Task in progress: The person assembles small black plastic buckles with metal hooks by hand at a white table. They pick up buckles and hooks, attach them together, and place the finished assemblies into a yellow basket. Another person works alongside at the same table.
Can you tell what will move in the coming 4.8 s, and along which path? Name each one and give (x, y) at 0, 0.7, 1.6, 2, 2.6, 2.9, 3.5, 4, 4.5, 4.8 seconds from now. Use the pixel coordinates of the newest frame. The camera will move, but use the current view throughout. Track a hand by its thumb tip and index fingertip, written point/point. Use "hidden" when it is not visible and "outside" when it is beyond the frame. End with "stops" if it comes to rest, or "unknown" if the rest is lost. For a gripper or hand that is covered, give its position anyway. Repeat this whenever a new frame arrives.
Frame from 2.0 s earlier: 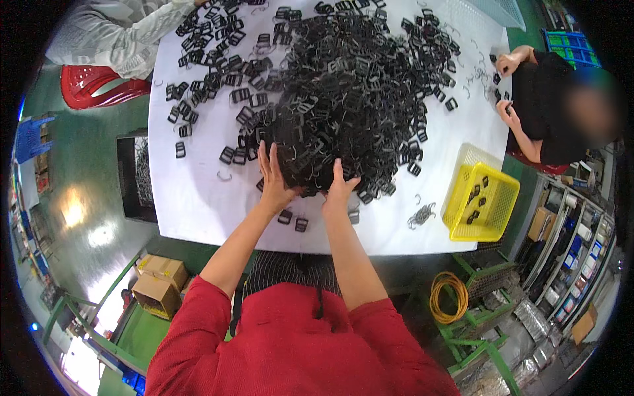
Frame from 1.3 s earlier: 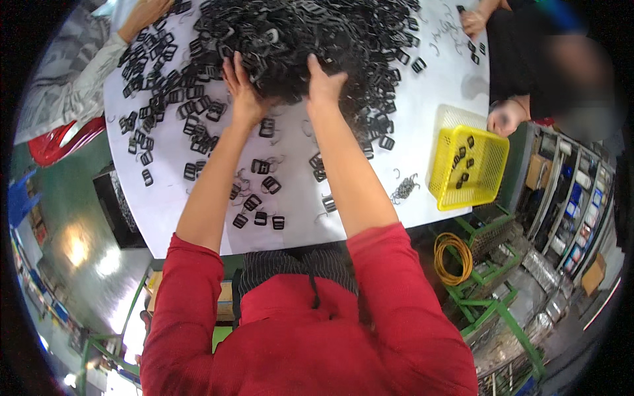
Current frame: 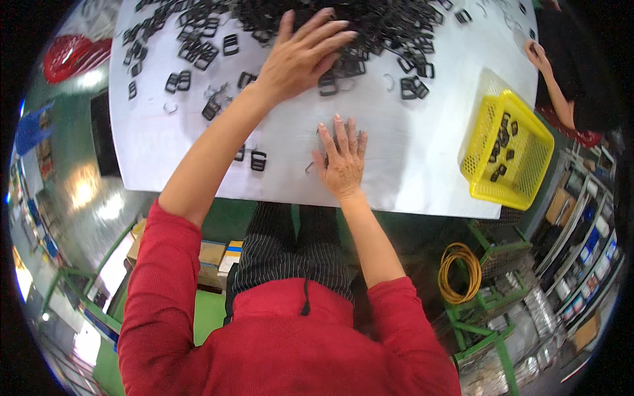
large heap of black buckles: (332, 22) outside stops
handful of black buckles: hidden hidden (274, 102) (295, 112) (275, 153) (254, 157) (215, 77) (273, 43) (242, 53) (231, 57)
handful of black buckles: hidden hidden (240, 124) (207, 135) (214, 135) (169, 116) (155, 97) (188, 88) (134, 93) (149, 84)
left hand: (330, 59)/(351, 35) (234, 106)/(218, 84) (240, 129)/(232, 126) (201, 134)/(210, 129) (210, 137)/(210, 131) (165, 96)/(172, 98) (166, 93)/(167, 96) (189, 95)/(195, 82) (139, 86)/(142, 85) (156, 83)/(146, 82)
right hand: (314, 152)/(322, 126) (278, 128)/(282, 104) (278, 104)/(292, 97) (275, 119)/(284, 111) (255, 156)/(263, 150) (250, 163)/(261, 156) (209, 86)/(220, 73) (262, 44)/(288, 38) (226, 62)/(244, 49) (225, 63)/(243, 43)

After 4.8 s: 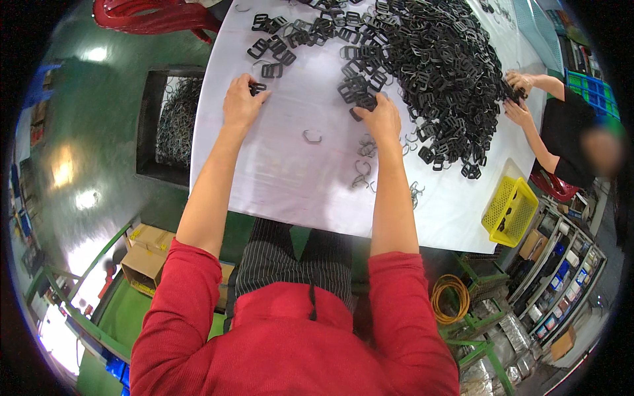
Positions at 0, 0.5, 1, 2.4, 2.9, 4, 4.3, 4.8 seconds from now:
clump of metal hooks: (414, 195) (414, 195) (414, 195) (414, 195) (414, 195) (348, 161) (299, 149) (301, 151)
handful of black buckles: (363, 106) (383, 126) (477, 195) hidden hidden hidden hidden hidden
handful of black buckles: (257, 89) (296, 128) (447, 188) hidden hidden hidden hidden hidden
black plastic buckle: hidden hidden hidden hidden hidden hidden (389, 128) (370, 146)
left hand: (268, 93)/(251, 84) (306, 121)/(302, 123) (458, 179)/(455, 178) (443, 208)/(456, 199) (463, 191)/(463, 189) (365, 172)/(371, 152) (326, 157)/(332, 137) (338, 184)/(346, 164)
right hand: (357, 110)/(376, 98) (378, 137)/(392, 124) (472, 195)/(472, 195) (475, 200)/(483, 195) (473, 199)/(473, 197) (376, 147)/(385, 122) (390, 129)/(402, 115) (362, 147)/(369, 137)

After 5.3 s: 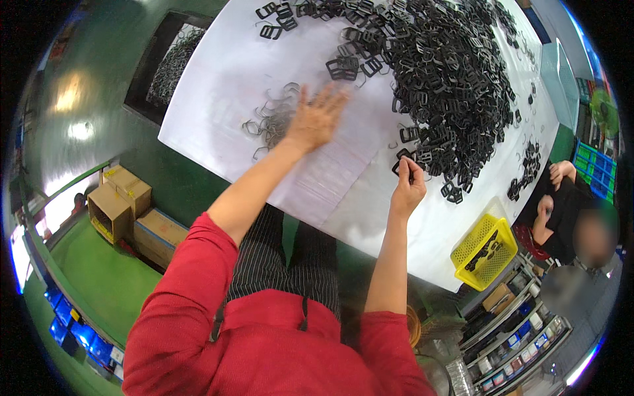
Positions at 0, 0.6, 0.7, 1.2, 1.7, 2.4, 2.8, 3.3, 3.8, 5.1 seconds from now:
clump of metal hooks: (275, 119) (224, 107) (224, 98) hidden hidden hidden hidden hidden hidden hidden
black plastic buckle: (404, 165) (364, 156) (360, 149) (312, 132) (453, 208) hidden hidden hidden hidden hidden
tangle of buckles and hooks: hidden hidden hidden hidden hidden (442, 164) (450, 184) (449, 208) stops
handful of black buckles: hidden hidden hidden hidden hidden hidden hidden (463, 198) (467, 209) (456, 221)
left hand: (336, 118)/(348, 96) (276, 158)/(292, 145) (268, 127)/(283, 109) (189, 57)/(191, 37) (205, 96)/(215, 77) (423, 144)/(430, 127) (448, 164)/(444, 157) (445, 163)/(449, 156) (462, 162)/(457, 157) (452, 174)/(446, 167)
right hand: (403, 161)/(402, 159) (363, 147)/(363, 145) (358, 141)/(359, 139) (312, 125)/(313, 123) (459, 204)/(457, 199) (471, 200)/(477, 187) (445, 176)/(451, 163) (463, 204)/(462, 199) (477, 196)/(469, 191) (456, 214)/(452, 215)

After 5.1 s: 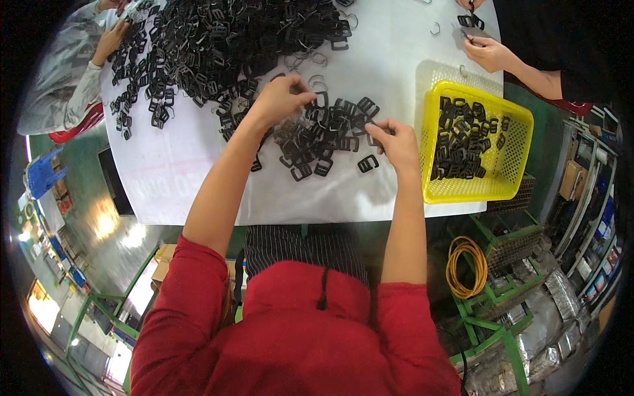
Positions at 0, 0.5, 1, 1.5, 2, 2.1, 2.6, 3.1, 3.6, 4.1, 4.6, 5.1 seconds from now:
handful of black buckles: (382, 133) (484, 161) hidden hidden hidden hidden hidden hidden hidden hidden hidden hidden
handful of black buckles: (300, 94) (449, 109) hidden hidden hidden hidden hidden hidden hidden hidden hidden hidden
stack of black buckles: hidden hidden (388, 110) (374, 131) (352, 146) (358, 142) (284, 85) (344, 99) (361, 112) (380, 129) (347, 129) hidden
stack of black buckles: hidden hidden hidden (295, 78) (318, 88) (321, 89) (259, 101) (268, 103) (278, 105) (297, 117) (280, 104) (266, 116)
left hand: (311, 93)/(303, 91) (450, 125)/(447, 98) (323, 99)/(315, 87) (307, 86)/(310, 78) (322, 90)/(307, 79) (326, 96)/(313, 86) (262, 99)/(261, 103) (314, 102)/(298, 89) (277, 94)/(274, 107) (305, 123)/(305, 114) (292, 107)/(287, 108) (268, 96)/(278, 97)
right hand: (369, 127)/(374, 129) (488, 153)/(497, 151) (382, 116)/(385, 107) (367, 136)/(375, 129) (350, 150)/(361, 143) (355, 149)/(363, 143) (282, 88)/(298, 81) (331, 107)/(338, 102) (317, 122)/(329, 115) (375, 113)/(374, 110) (344, 138)/(344, 120) (321, 122)/(312, 114)

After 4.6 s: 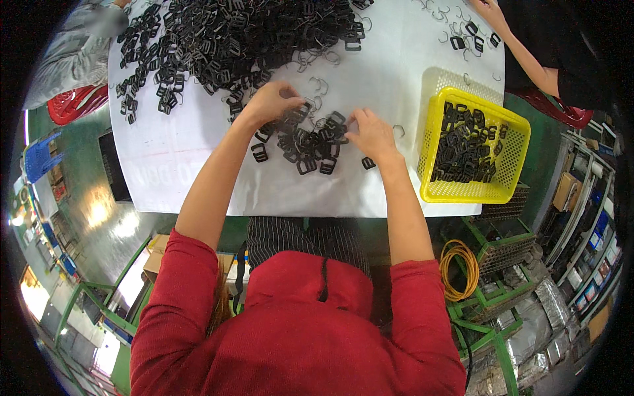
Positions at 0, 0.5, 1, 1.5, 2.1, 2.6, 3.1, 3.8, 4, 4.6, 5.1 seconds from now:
stack of black buckles: (291, 97) (277, 107) (282, 108) (353, 108) (375, 128) (372, 113) hidden hidden hidden hidden hidden
handful of black buckles: hidden hidden hidden hidden hidden hidden hidden (283, 100) (297, 98) (267, 103) (256, 108)
handful of black buckles: hidden hidden hidden hidden hidden hidden hidden hidden hidden (331, 90) (352, 147)
left hand: (303, 101)/(297, 102) (281, 88)/(290, 90) (286, 89)/(293, 93) (366, 94)/(369, 99) (385, 143)/(398, 128) (389, 125)/(382, 121) (362, 98)/(359, 83) (292, 95)/(297, 86) (306, 108)/(303, 97) (267, 87)/(276, 86) (255, 95)/(261, 93)
right hand: (350, 135)/(352, 118) (330, 118)/(322, 109) (324, 113)/(325, 105) (384, 136)/(381, 143) (403, 145)/(404, 149) (431, 142)/(433, 143) (385, 158)/(397, 148) (338, 105)/(354, 105) (345, 104)/(358, 103) (329, 97)/(349, 91) (339, 125)/(337, 118)

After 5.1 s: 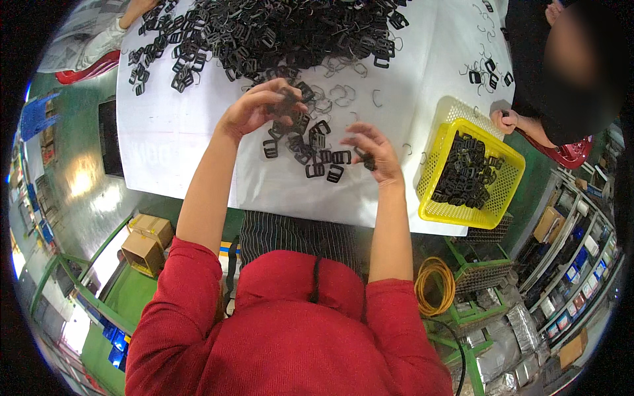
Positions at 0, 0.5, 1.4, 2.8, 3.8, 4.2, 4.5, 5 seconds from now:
tangle of buckles and hooks: (312, 146) (312, 146) (312, 146) (288, 122) stops
handful of black buckles: (282, 104) (292, 100) (305, 95) (261, 146) (251, 174) (299, 193) (299, 185) (430, 182)
handful of black buckles: (365, 158) (367, 133) (343, 130) hidden hidden hidden hidden hidden
small bunch of black buckles: hidden hidden hidden (315, 163) (322, 166) (324, 177) (313, 177) (445, 187)
left hand: (285, 90)/(289, 90) (304, 99)/(295, 85) (312, 98)/(302, 87) (270, 129)/(278, 129) (262, 151)/(264, 153) (304, 184)/(303, 185) (305, 184)/(303, 182) (434, 191)/(427, 185)
right hand: (357, 135)/(354, 129) (363, 138)/(366, 132) (342, 130)/(352, 130) (339, 157)/(353, 147) (318, 164)/(329, 157) (322, 180)/(332, 174) (310, 179)/(318, 171) (436, 185)/(444, 181)

